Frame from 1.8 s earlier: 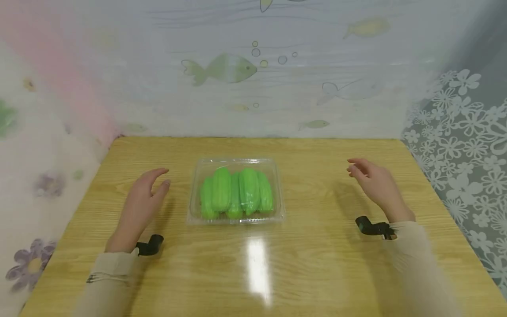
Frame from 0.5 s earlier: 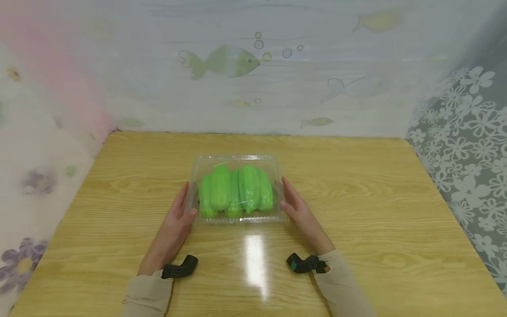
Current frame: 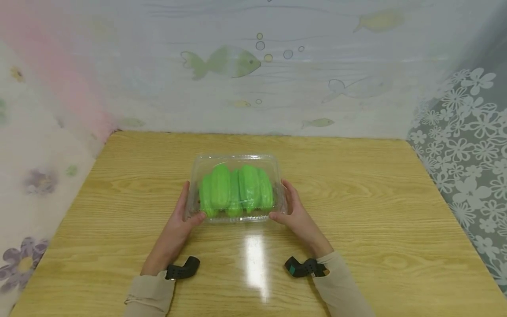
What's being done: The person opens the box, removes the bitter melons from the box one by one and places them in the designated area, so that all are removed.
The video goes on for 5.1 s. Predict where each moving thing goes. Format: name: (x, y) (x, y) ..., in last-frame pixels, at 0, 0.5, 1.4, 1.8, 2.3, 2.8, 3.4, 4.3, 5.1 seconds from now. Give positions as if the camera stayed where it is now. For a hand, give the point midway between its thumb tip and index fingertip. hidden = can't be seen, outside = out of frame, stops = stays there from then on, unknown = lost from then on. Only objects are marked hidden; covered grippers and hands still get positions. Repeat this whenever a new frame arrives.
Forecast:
clear plastic clamshell box: (236, 188) (236, 190) (241, 205) (241, 204) (240, 204) (237, 196) (237, 196) (243, 211) (245, 216)
right hand: (274, 196) (274, 201) (285, 218) (286, 220) (285, 221) (281, 216) (280, 218) (290, 232) (294, 236)

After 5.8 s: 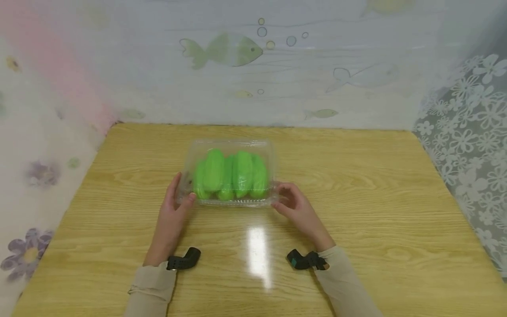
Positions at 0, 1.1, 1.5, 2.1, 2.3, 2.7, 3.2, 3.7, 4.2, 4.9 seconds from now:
clear plastic clamshell box: (230, 173) (233, 185) (234, 183) (234, 183) (235, 184) (235, 184) (237, 184) (236, 186) (238, 194) (239, 197)
left hand: (186, 184) (190, 200) (189, 200) (187, 199) (188, 200) (188, 199) (182, 200) (180, 200) (187, 198) (191, 195)
right hand: (271, 196) (269, 190) (268, 186) (263, 185) (264, 186) (264, 185) (268, 181) (269, 179) (273, 178) (284, 172)

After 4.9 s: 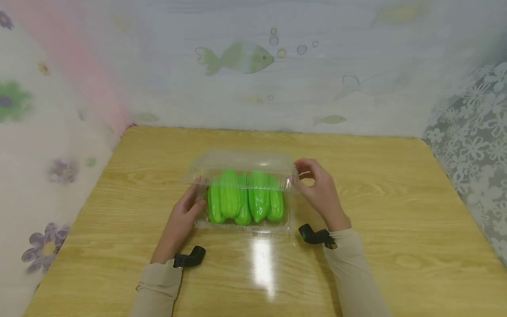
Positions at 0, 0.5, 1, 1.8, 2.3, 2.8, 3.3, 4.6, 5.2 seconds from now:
right hand: (290, 170) (294, 164) (295, 153) (290, 152) (290, 152) (288, 155) (288, 159) (290, 158) (301, 158)

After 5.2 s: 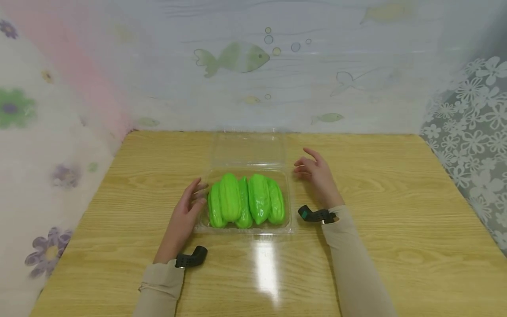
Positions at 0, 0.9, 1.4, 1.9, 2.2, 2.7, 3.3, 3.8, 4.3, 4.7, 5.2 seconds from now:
green bitter melon: (259, 199) (259, 199) (259, 199) (257, 194) (254, 196) (254, 198) (253, 199) (258, 186) (263, 184) (267, 181) (279, 178)
right hand: (301, 153) (285, 154) (265, 164) (257, 175) (252, 181) (245, 190) (245, 193) (256, 183) (260, 182) (267, 180) (277, 174)

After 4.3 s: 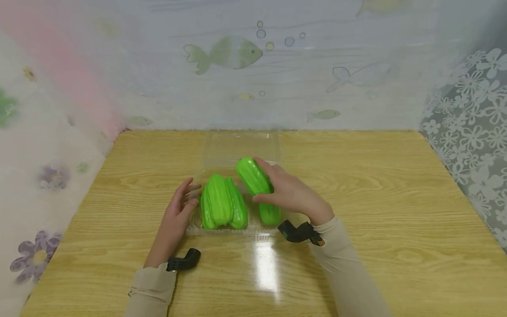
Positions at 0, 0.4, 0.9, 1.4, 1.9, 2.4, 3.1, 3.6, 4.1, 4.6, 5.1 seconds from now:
green bitter melon: (256, 180) (260, 177) (273, 174) (276, 165) (286, 158) (296, 155) (308, 158) (312, 160) (320, 158) (324, 158) (328, 158)
right hand: (251, 178) (259, 175) (268, 169) (276, 158) (286, 152) (295, 150) (308, 154) (313, 156) (322, 155) (326, 154) (330, 154)

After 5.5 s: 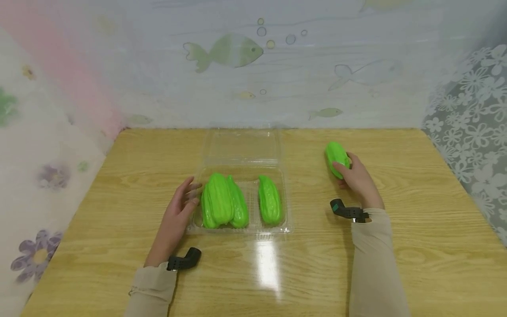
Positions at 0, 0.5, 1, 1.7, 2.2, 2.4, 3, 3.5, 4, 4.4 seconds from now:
green bitter melon: (270, 201) (270, 201) (270, 201) (270, 201) (270, 201) (270, 201) (270, 201) (270, 201) (263, 196) (259, 197)
right hand: (338, 156) (343, 159) (353, 156) (342, 144) (318, 146) (310, 146) (283, 155) (262, 169) (256, 176) (250, 183)

